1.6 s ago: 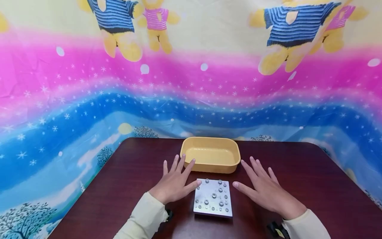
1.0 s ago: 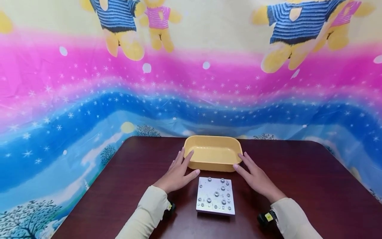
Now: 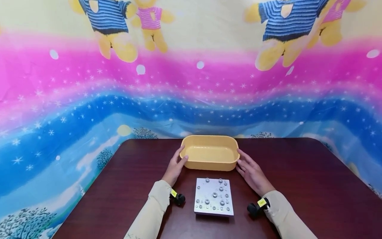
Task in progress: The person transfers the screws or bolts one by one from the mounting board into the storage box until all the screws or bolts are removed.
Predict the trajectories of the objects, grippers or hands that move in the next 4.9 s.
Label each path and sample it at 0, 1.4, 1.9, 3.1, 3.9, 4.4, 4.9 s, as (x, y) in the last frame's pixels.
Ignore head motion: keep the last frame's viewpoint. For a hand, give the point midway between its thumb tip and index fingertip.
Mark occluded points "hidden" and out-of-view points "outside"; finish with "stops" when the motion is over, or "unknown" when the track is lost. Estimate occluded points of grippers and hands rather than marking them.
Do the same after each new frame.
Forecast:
left hand: (188, 151) (185, 158) stops
right hand: (240, 155) (241, 160) (238, 160) (227, 185) (227, 183) stops

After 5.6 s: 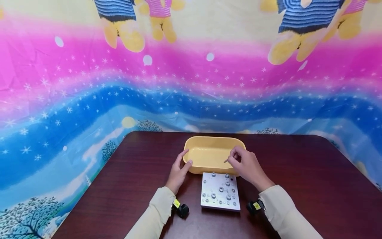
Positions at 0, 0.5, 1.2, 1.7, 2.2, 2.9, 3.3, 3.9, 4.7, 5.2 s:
small metal screw: (226, 161) (225, 158) (225, 156) (218, 154) stops
right hand: (234, 160) (230, 156) (226, 159) (226, 154) (230, 159) (238, 186) (237, 190) stops

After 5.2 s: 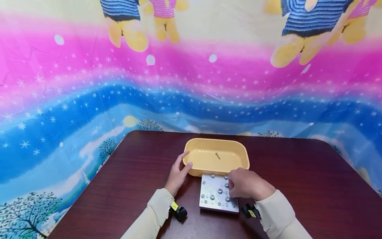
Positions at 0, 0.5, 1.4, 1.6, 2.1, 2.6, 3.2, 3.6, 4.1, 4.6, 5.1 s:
small metal screw: hidden hidden hidden (226, 176) (225, 169) (223, 160) (222, 163) (221, 158) stops
right hand: (236, 194) (238, 190) (231, 183) (231, 178) (230, 166) (226, 159) (223, 161) (223, 159) (223, 158) (227, 159) (228, 177)

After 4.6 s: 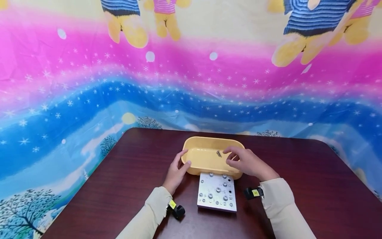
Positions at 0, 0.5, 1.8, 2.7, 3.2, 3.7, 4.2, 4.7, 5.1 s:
right hand: (227, 159) (227, 176) (237, 207) (237, 208) (236, 207) (236, 206) (234, 205) stops

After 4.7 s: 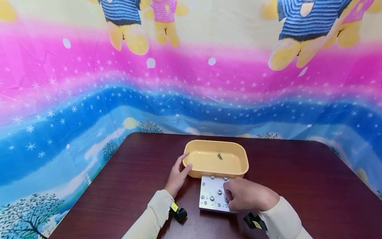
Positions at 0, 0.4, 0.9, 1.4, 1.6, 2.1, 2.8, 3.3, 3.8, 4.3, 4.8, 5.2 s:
small metal screw: hidden hidden hidden (226, 188) (227, 177) (229, 165) (223, 164) (222, 164) (222, 164) (219, 158) stops
right hand: (233, 205) (233, 204) (233, 196) (230, 183) (231, 175) (229, 161) (224, 159) (224, 162) (224, 161) (225, 160) (226, 159) (228, 168)

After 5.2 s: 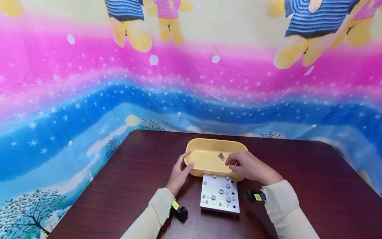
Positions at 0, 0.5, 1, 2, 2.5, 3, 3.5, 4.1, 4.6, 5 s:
large metal bolt: (221, 191) (221, 191) (221, 191) (221, 191) (221, 191) (221, 191) (221, 191) (221, 189) (219, 186) (216, 182)
right hand: (230, 168) (231, 178) (225, 188) (224, 195) (223, 195) (222, 195) (224, 194) (223, 191) (222, 185) (220, 182)

